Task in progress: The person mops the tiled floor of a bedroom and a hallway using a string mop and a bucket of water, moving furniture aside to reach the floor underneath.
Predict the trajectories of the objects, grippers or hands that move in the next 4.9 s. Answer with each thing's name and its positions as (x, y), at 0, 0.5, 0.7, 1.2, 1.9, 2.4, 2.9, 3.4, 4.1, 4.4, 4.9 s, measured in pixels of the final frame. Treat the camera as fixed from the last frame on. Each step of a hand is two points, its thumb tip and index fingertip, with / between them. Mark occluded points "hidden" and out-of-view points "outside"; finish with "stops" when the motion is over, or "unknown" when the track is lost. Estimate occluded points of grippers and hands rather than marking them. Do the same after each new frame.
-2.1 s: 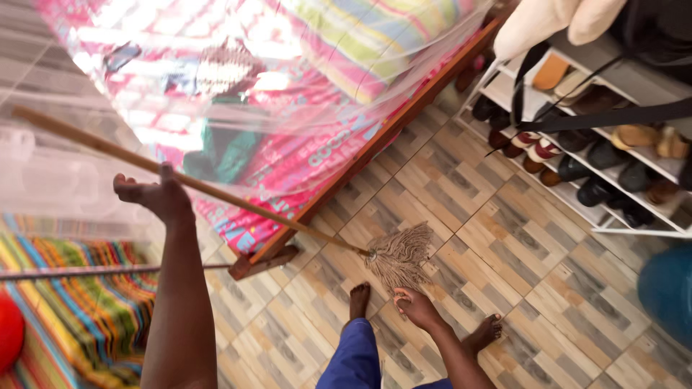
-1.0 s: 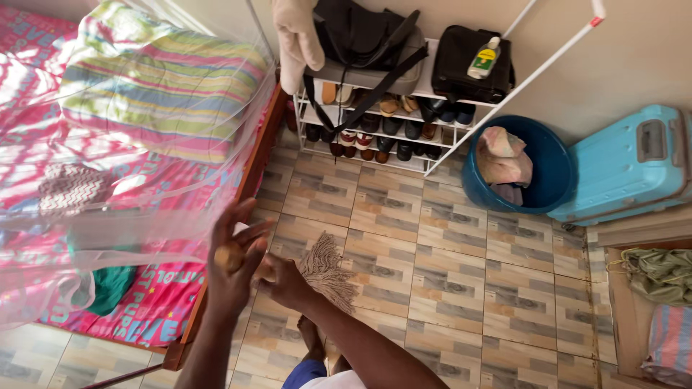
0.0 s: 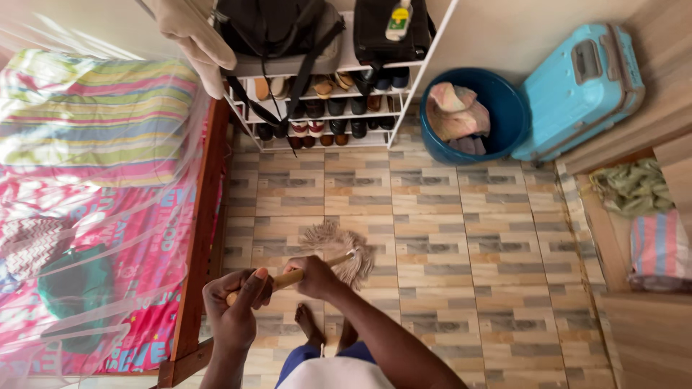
string mop with wooden handle: (308, 272) (385, 272) (411, 274) (393, 221) (271, 139) (235, 144) (195, 170) (197, 226) (320, 227) (352, 245) (283, 247)
left hand: (260, 269)/(254, 302) (373, 261)/(359, 282) (410, 276)/(398, 283) (406, 278)/(402, 278) (278, 171)/(263, 176) (261, 175)/(257, 179) (240, 189)/(230, 201) (174, 232)/(180, 247) (235, 240)/(244, 262) (303, 248)/(298, 264) (285, 318)/(274, 326)
right hand: (294, 281)/(286, 278) (370, 266)/(372, 264) (385, 271)/(385, 265) (397, 225)/(395, 221) (280, 166)/(277, 159) (249, 175)/(246, 169) (216, 204)/(212, 200) (203, 255)/(199, 249) (305, 244)/(303, 241) (340, 251)/(338, 246) (287, 256)/(291, 253)

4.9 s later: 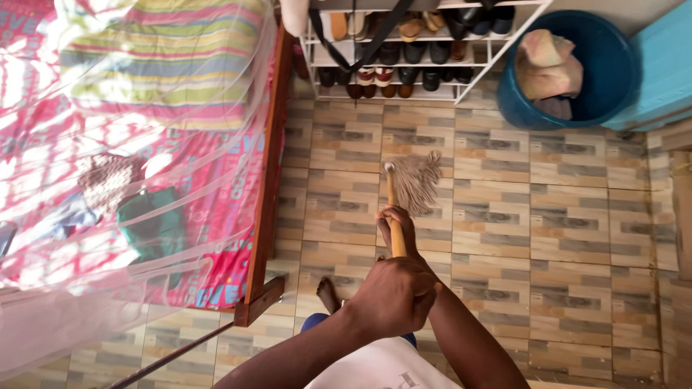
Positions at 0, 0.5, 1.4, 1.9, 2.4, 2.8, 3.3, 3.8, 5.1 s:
string mop with wooden handle: (394, 211) (309, 215) (342, 233) (423, 191) (481, 221) (421, 241) (282, 283) (288, 325) (482, 270)
left hand: (430, 293)/(417, 299) (363, 274)/(345, 293) (218, 268)/(241, 288) (356, 208)/(366, 229) (462, 214)/(445, 235) (425, 277)/(401, 296) (281, 350)/(258, 378) (332, 369)/outside (433, 271)/(416, 294)
right hand: (377, 216)/(382, 214) (298, 238)/(305, 234) (311, 265)/(311, 259) (394, 208)/(394, 205) (446, 219)/(448, 217) (388, 237)/(393, 238) (267, 287)/(274, 284) (282, 329)/(287, 337) (444, 268)/(443, 265)

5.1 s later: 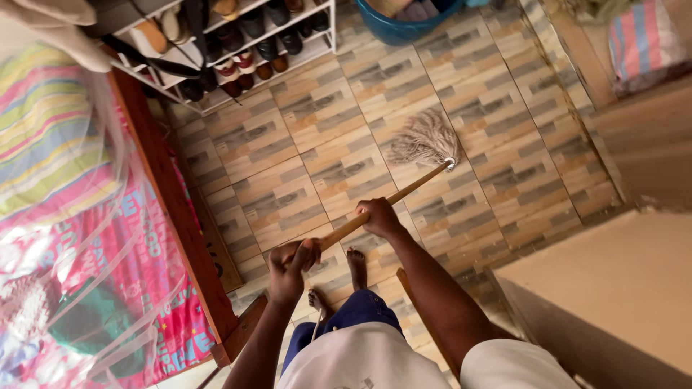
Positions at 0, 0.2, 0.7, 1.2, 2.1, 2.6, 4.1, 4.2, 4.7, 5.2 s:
string mop with wooden handle: (378, 207) (399, 220) (315, 249) (211, 284) (317, 193) (385, 196) outside outside outside outside
left hand: (306, 241)/(305, 270) (332, 237)/(325, 262) (259, 307)/(242, 326) (214, 363)/(178, 388) (212, 274)/(230, 295) (328, 222)/(321, 247) outside outside outside outside
right hand: (362, 219)/(359, 216) (374, 224)/(373, 221) (295, 240)/(293, 238) (210, 296)/(204, 297) (299, 224)/(294, 222) (360, 200)/(358, 196) outside outside outside outside

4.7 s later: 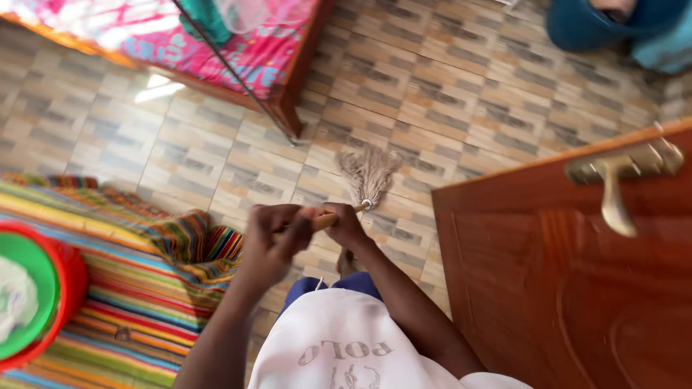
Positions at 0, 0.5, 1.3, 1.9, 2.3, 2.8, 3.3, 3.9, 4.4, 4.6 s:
string mop with wooden handle: (342, 215) (375, 314) outside outside outside outside outside outside outside outside
left hand: (308, 210)/(311, 233) (328, 309)/(309, 339) outside outside outside outside outside outside outside outside
right hand: (318, 222)/(319, 219) (343, 288)/(345, 286) outside outside outside outside outside outside outside outside

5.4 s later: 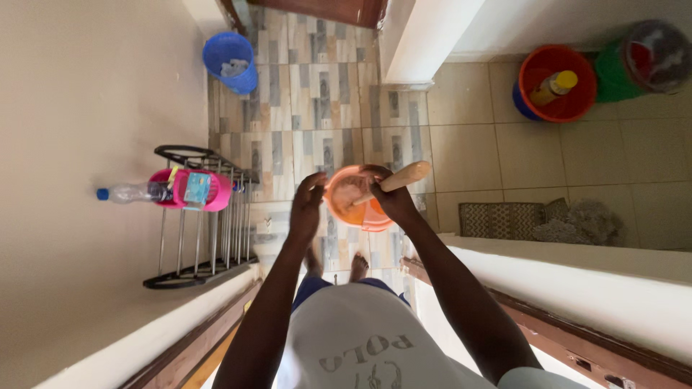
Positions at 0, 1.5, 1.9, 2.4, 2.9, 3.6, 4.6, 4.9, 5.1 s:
string mop with wooden handle: (387, 185) (408, 159) (406, 152) (415, 125) (461, 129) (522, 149) (514, 209) (501, 210) (503, 199)
left hand: (321, 185)/(325, 174) (383, 143)/(386, 112) (413, 167)/(408, 133) (435, 129)/(424, 113) (320, 207)/(317, 200) (317, 214)/(319, 212) (504, 226)/(498, 214) (493, 221)/(490, 215) (495, 220)/(484, 215)
right hand: (370, 183)/(365, 172) (420, 141)/(408, 107) (423, 112)/(441, 84) (370, 152)/(364, 139) (469, 95)/(462, 101) (581, 84)/(577, 91) (565, 207)/(562, 204) (551, 191)/(549, 189) (631, 227)/(594, 216)

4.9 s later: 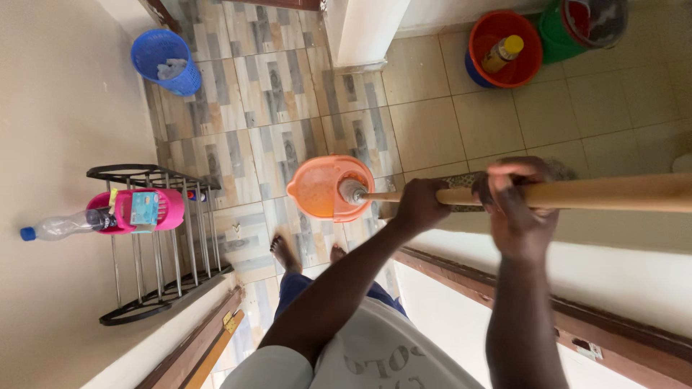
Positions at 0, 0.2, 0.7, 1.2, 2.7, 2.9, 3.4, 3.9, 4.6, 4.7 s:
string mop with wooden handle: (456, 196) (456, 185) (445, 184) (441, 188) (445, 161) (448, 166) (407, 143) (225, 162) outside outside
left hand: (453, 204)/(450, 198) (455, 203)/(444, 199) (428, 197)/(429, 182) (435, 212)/(440, 204) (431, 185)/(429, 180) (433, 196)/(434, 190) (397, 173)/(389, 165) (217, 335)/(207, 335) outside outside
right hand: (496, 176)/(494, 175) (573, 209)/(537, 202) (517, 162)/(507, 166) (543, 150)/(544, 152) (512, 122)/(502, 120) (529, 120)/(522, 114) (421, 81)/(414, 75) (250, 193)/(251, 199) outside outside

